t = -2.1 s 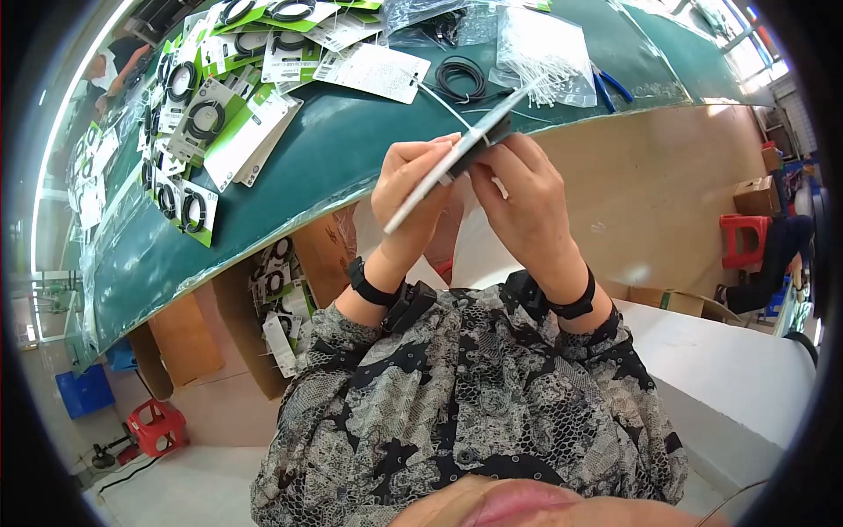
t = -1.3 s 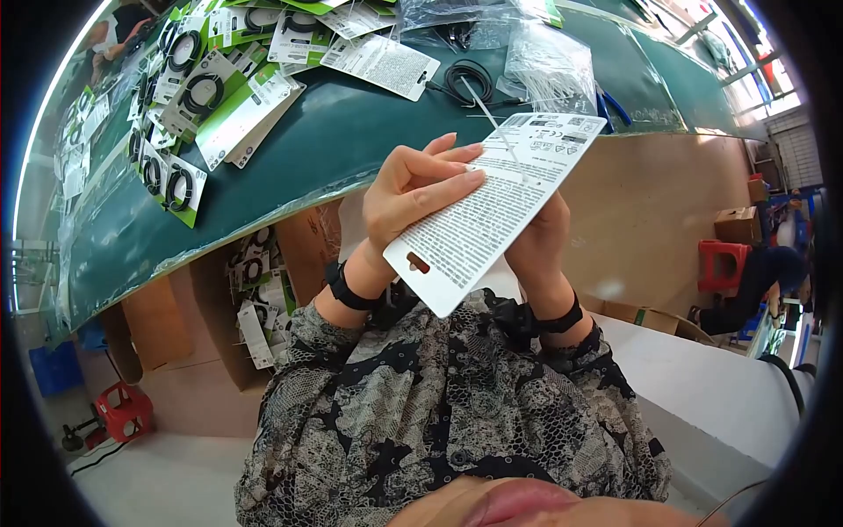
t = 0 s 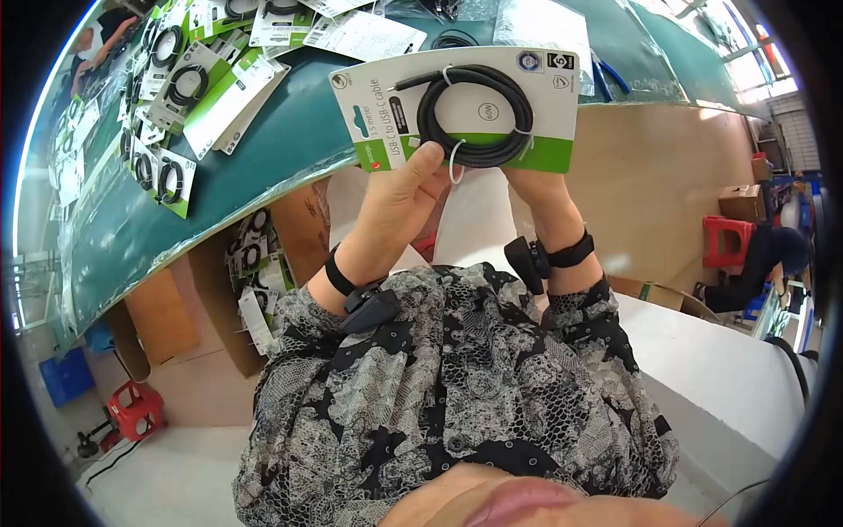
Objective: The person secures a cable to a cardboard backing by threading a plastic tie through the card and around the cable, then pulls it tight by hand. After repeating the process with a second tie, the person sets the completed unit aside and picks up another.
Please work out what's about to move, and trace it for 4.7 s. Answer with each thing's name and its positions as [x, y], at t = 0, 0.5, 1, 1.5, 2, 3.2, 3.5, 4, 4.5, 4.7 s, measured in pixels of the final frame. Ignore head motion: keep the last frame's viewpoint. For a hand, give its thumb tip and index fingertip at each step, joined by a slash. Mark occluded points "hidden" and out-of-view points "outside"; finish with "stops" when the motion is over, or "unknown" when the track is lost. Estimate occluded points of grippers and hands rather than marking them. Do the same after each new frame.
green and white backing card: [454, 112] [441, 111] [452, 128] [458, 128] [455, 135] [435, 119] [447, 124] [450, 134] [453, 154] [459, 163]
coiled black cable: [474, 116] [464, 110] [485, 127] [482, 127] [477, 133] [455, 114] [473, 129] [472, 137] [467, 156] [468, 169]
white zip tie: [456, 161] [459, 143] [480, 154] [471, 155] [463, 159] hidden hidden [449, 153] [440, 166] [439, 177]
left hand: [432, 149]/[432, 116] [439, 138]/[441, 113] [451, 154]/[449, 132] [444, 153]/[449, 135] [437, 154]/[447, 142] [410, 134]/[440, 128] [414, 133]/[442, 133] [399, 122]/[441, 129] [407, 131]/[436, 136] [421, 156]/[445, 153]
right hand: [481, 128]/[489, 94] [503, 124]/[514, 91] [505, 119]/[545, 87] [471, 149]/[483, 117] [467, 153]/[468, 124] [447, 150]/[427, 130] [443, 159]/[433, 137] [533, 121]/[534, 105] [463, 180]/[457, 153] [465, 186]/[468, 150]

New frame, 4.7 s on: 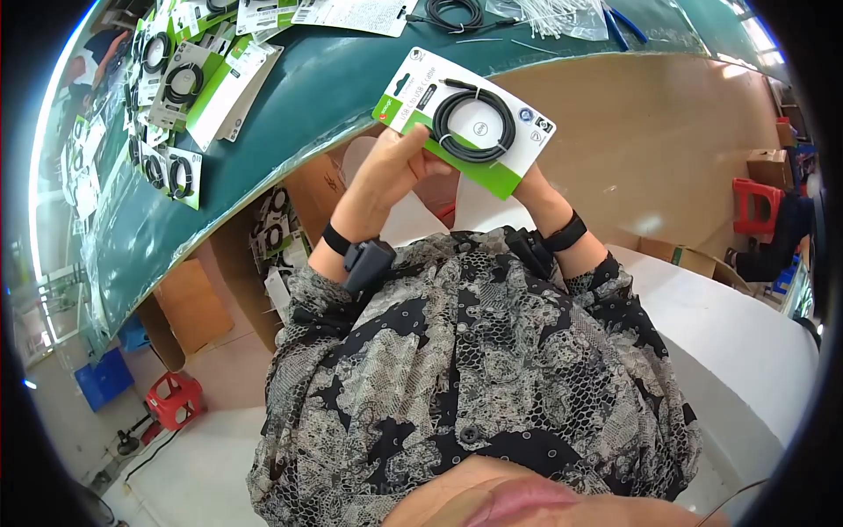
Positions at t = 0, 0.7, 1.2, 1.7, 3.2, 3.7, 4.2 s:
green and white backing card: [464, 121] [466, 120] [460, 119] [434, 99] [453, 103] [434, 94] [435, 70]
coiled black cable: [474, 126] [483, 134] [473, 132] [453, 118] [459, 122] [442, 112] [436, 79]
white zip tie: [444, 137] [456, 148] hidden hidden [431, 115] [413, 117] [407, 83]
left hand: [420, 117]/[448, 112] [462, 148]/[457, 124] [438, 135]/[435, 110] [426, 116]/[411, 89] [448, 138]/[441, 116] [441, 143]/[437, 116] [432, 103]/[436, 87]
right hand: [474, 145]/[474, 107] [462, 155]/[461, 118] [446, 157]/[450, 115] [472, 117]/[472, 97] [471, 126]/[489, 87] [545, 34]/[546, 25] [538, 12]/[536, 4]

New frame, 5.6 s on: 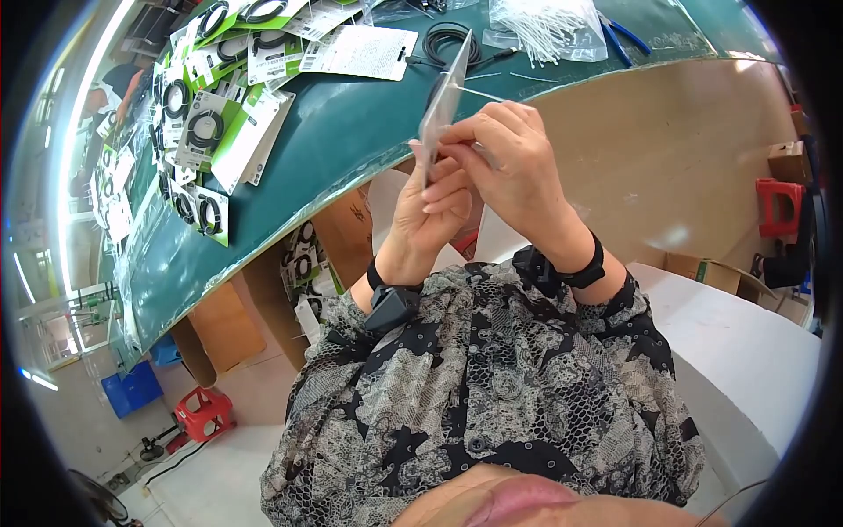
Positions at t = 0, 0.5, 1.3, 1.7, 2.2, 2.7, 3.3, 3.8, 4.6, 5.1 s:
green and white backing card: [445, 108] [439, 96] [404, 83] [516, 200] [419, 95] [442, 95] [537, 203] [533, 201] [532, 206] [532, 208]
coiled black cable: [433, 99] [444, 109] [435, 110] [439, 114] [445, 119] [448, 122] hidden hidden hidden hidden
white zip tie: hidden [412, 116] [403, 127] [402, 152] [382, 137] [365, 124] [411, 183] [402, 175] [409, 184] [407, 187]
white zip tie: [472, 145] [464, 145] [452, 145] [453, 147] [455, 150] [449, 151] hidden hidden hidden hidden
left hand: [425, 147]/[435, 147] [435, 139]/[445, 116] [440, 142]/[423, 117] [466, 173]/[440, 150] [446, 158]/[420, 136] [438, 154]/[416, 137] [454, 188]/[438, 169] [449, 186]/[428, 169] stops
right hand: [462, 144]/[462, 140] [496, 148]/[493, 125] [479, 160]/[471, 159] [497, 169]/[498, 148] [474, 153]/[473, 139] [468, 152]/[460, 144] [544, 199]/[485, 149] [538, 182]/[488, 141] [503, 228]/[497, 175] [497, 251]/[503, 206]

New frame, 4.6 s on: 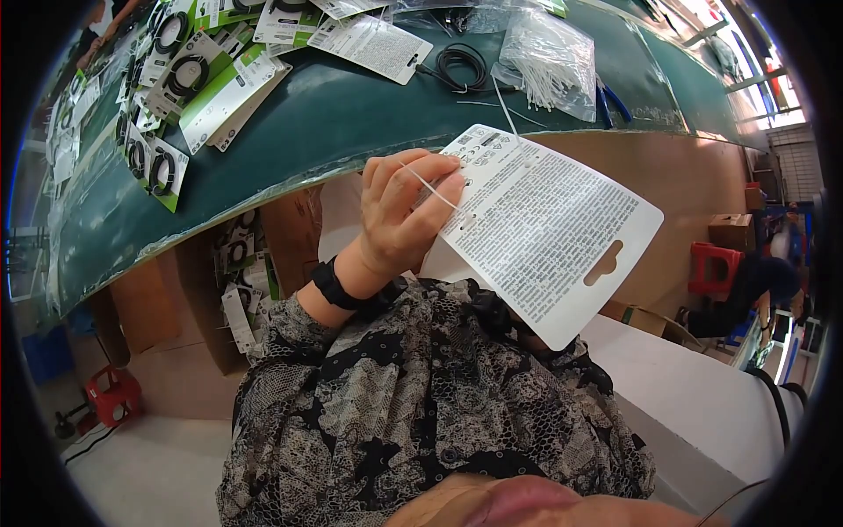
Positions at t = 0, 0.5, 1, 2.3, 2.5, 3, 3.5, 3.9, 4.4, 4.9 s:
green and white backing card: [543, 231] [543, 232] [538, 227] [416, 95] [421, 96] [439, 97] [539, 227] [434, 111] [448, 137] [454, 138]
coiled black cable: hidden hidden hidden [438, 124] [444, 128] [451, 138] [450, 141] [449, 144] [458, 149] [458, 148]
white zip tie: [429, 186] [427, 188] [431, 187] [400, 136] [407, 142] [416, 154] [424, 189] [406, 144] [417, 139] [424, 138]
white zip tie: hidden hidden hidden [456, 171] [456, 172] [455, 173] [455, 182] [455, 189] [461, 187] [459, 182]
left hand: [461, 201]/[460, 179] [460, 201]/[458, 180] [454, 202]/[457, 182] [441, 167]/[407, 128] [444, 168]/[408, 131] [447, 174]/[419, 146] [450, 197]/[451, 180] [439, 179]/[429, 145] [449, 181]/[442, 148] [451, 174]/[445, 146]
right hand: [509, 245]/[505, 197] [500, 265]/[511, 226] [504, 259]/[515, 237] [473, 166]/[475, 160] unknown

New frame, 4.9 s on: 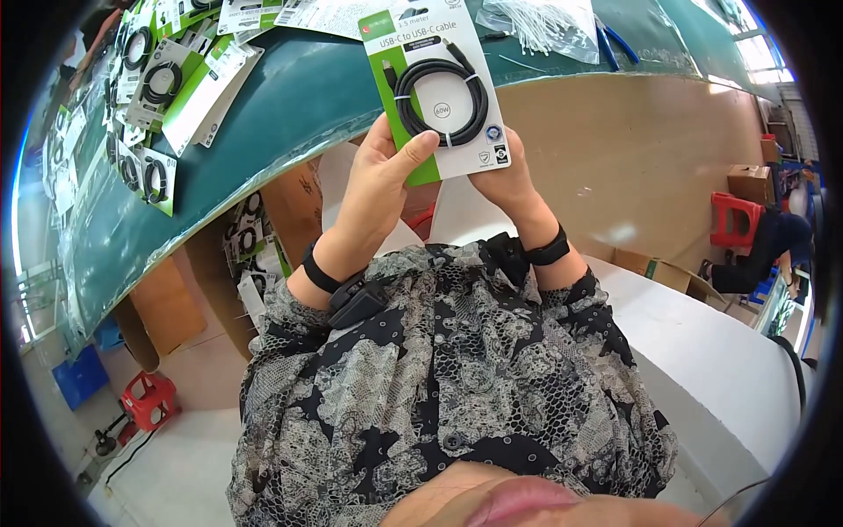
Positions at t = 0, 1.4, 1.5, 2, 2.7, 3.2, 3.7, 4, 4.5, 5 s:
green and white backing card: [435, 92] [420, 94] [419, 94] [416, 105] [200, 155] [210, 77] stops
coiled black cable: [441, 103] [430, 112] [431, 118] [426, 125] [201, 166] [210, 80] stops
white zip tie: [402, 97] [396, 112] [396, 120] [389, 126] hidden hidden hidden hidden hidden hidden
white zip tie: [448, 140] [443, 147] [444, 153] [435, 164] hidden hidden hidden hidden hidden hidden
coiled black cable: [448, 19] [448, 19] [448, 19] [448, 19] [448, 19] [448, 19] [455, 63] [426, 89] [425, 111] [429, 131]
left hand: [434, 133]/[426, 103] [427, 148]/[421, 118] [427, 149]/[421, 120] [415, 162]/[413, 132] [199, 194]/[192, 177] [384, 13]/outside [428, 74]/[444, 60] [401, 120]/[423, 112] [373, 103]/[419, 98] [370, 111]/[417, 116]
right hand: [452, 147]/[453, 109] [439, 144]/[440, 116] [438, 147]/[441, 115] [425, 164]/[425, 134] [418, 171]/[412, 168] [436, 188]/[431, 186] [502, 73]/[474, 62] [493, 89]/[445, 79] [496, 111]/[436, 110] [493, 128]/[436, 135]

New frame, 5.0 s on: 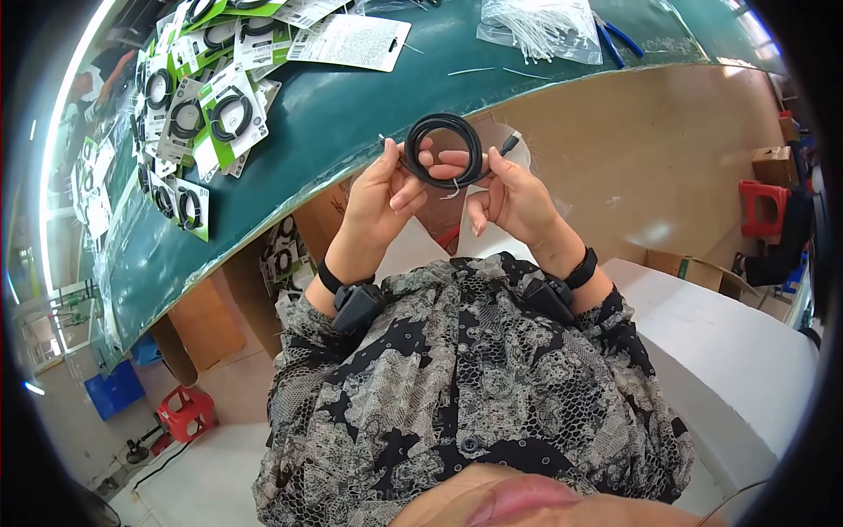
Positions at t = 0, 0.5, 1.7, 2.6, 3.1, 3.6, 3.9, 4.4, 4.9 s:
coiled black cable: [443, 152] [440, 162] [434, 195] [440, 186] [439, 198] [444, 194] [453, 193] [442, 202] [440, 169]
left hand: [381, 138]/[425, 140] [384, 133]/[425, 150] [418, 172]/[428, 201] [413, 189]/[425, 183] [407, 172]/[424, 187] [429, 181]/[441, 192] [429, 183]/[433, 211] [433, 193]/[423, 224] [267, 138]/[295, 140]
right hand: [497, 144]/[444, 157] [486, 151]/[439, 166] [485, 169]/[462, 205] [490, 165]/[465, 189] [491, 177]/[465, 209] [475, 184]/[449, 193] [480, 172]/[457, 183] [464, 186]/[458, 203] [464, 171]/[449, 178]

